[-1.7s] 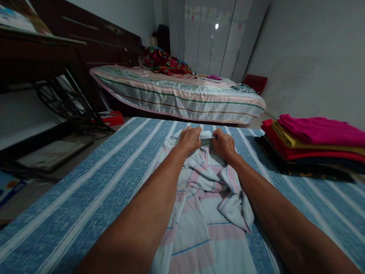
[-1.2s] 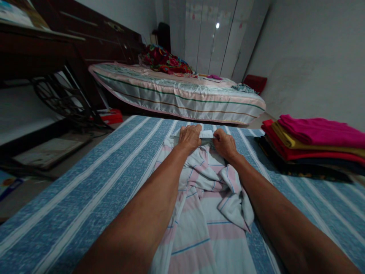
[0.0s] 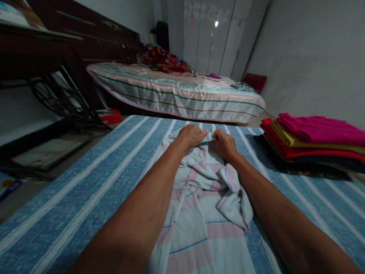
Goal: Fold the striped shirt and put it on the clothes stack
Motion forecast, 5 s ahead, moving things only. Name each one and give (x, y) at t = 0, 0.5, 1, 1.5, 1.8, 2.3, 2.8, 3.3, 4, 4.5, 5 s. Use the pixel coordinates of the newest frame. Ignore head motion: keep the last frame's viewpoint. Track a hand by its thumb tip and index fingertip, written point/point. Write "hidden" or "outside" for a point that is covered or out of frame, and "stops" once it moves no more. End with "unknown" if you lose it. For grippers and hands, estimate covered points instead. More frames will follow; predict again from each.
left hand: (209, 131)/(199, 139) (212, 138)/(203, 143) (209, 142)/(203, 146) (205, 144)/(205, 145) (206, 146)/(205, 145) (208, 146)/(205, 148) (207, 148)/(201, 153) (207, 135)/(205, 141) (208, 133)/(202, 140) (211, 131)/(202, 140) (210, 130)/(204, 140)
right hand: (217, 140)/(213, 137) (215, 140)/(214, 140) (214, 143)/(215, 141) (215, 145)/(214, 143) (215, 147)/(214, 145) (215, 147)/(214, 145) (213, 150)/(214, 147) (213, 139)/(216, 140) (213, 138)/(214, 135) (209, 139)/(215, 146) (208, 135)/(209, 137)

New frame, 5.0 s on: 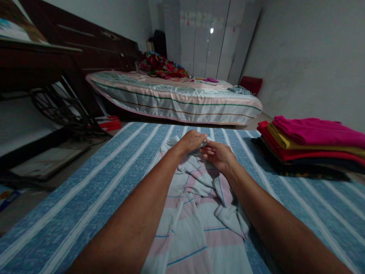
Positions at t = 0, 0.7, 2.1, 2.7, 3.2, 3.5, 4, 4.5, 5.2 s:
left hand: (207, 136)/(202, 146) (208, 137)/(200, 147) (204, 143)/(201, 148) (204, 144)/(203, 147) (203, 145)/(203, 147) (203, 145)/(203, 147) (202, 144)/(201, 146) (203, 146)/(204, 147) (203, 146)/(206, 137)
right hand: (206, 141)/(207, 142) (207, 141)/(209, 141) (208, 147)/(212, 143) (215, 145)/(211, 138) (216, 145)/(211, 145) (216, 148)/(210, 142) (217, 147)/(215, 150) (214, 143)/(206, 136) (209, 146)/(205, 143)

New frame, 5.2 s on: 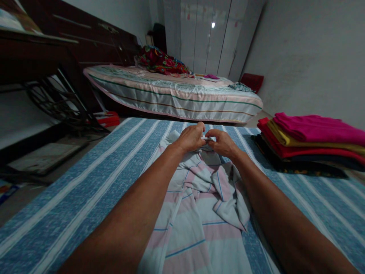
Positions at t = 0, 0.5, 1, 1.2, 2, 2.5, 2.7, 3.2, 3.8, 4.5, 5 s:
left hand: (203, 142)/(206, 133) (200, 144)/(197, 145) (199, 143)/(197, 144) (198, 144)/(197, 144) (202, 142)/(201, 143) (204, 143)/(203, 144) (206, 140)/(204, 143) (191, 141)/(190, 141) (187, 137)/(189, 137) (183, 137)/(174, 124) (177, 139)/(174, 130)
right hand: (209, 142)/(204, 140) (208, 142)/(209, 139) (208, 142)/(209, 142) (210, 141)/(211, 143) (208, 141)/(209, 132) (209, 143)/(213, 146) (208, 144)/(211, 147) (209, 140)/(212, 144) (211, 142)/(211, 139) (211, 140)/(212, 137) (213, 142)/(215, 134)

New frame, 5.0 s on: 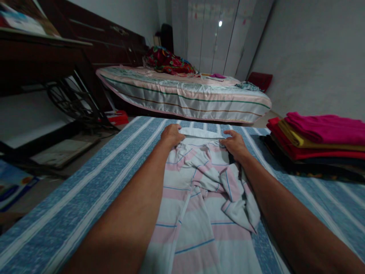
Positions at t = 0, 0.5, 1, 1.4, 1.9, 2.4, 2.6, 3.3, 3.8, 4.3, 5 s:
white shirt with pink and blue stripes: (203, 202) (203, 202) (202, 200) (203, 201) (203, 202) (202, 201) (203, 202) (196, 205) (192, 207) (193, 206) (193, 204)
left hand: (184, 137)/(181, 128) (185, 132)/(187, 126) (190, 122)/(195, 118) (184, 128)/(186, 119) (186, 130)/(182, 121) (184, 129)/(182, 120) (183, 129)/(182, 119) (184, 132)/(180, 127) (171, 144)/(170, 137) (173, 149)/(168, 150) (174, 147)/(168, 147)

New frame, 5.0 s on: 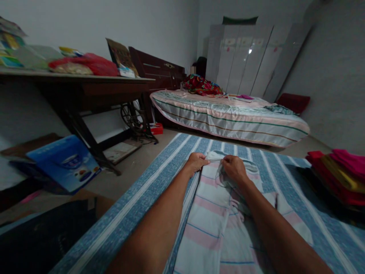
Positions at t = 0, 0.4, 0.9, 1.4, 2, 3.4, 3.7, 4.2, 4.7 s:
left hand: (212, 162)/(207, 161) (213, 157)/(210, 160) (214, 156)/(210, 156) (213, 156)/(210, 154) (213, 159)/(211, 154) (217, 160)/(214, 153) stops
right hand: (223, 160)/(221, 164) (221, 163)/(220, 163) (219, 161)/(220, 163) (221, 163)/(220, 162) (211, 154)/(213, 156) (211, 152)/(212, 150) stops

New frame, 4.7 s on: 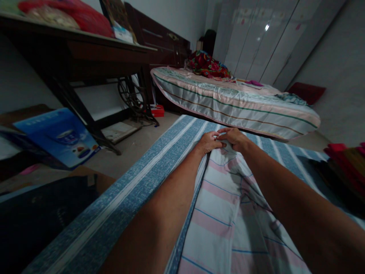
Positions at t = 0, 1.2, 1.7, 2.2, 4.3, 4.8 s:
left hand: (226, 147)/(223, 136) (222, 139)/(217, 144) (222, 143)/(217, 145) stops

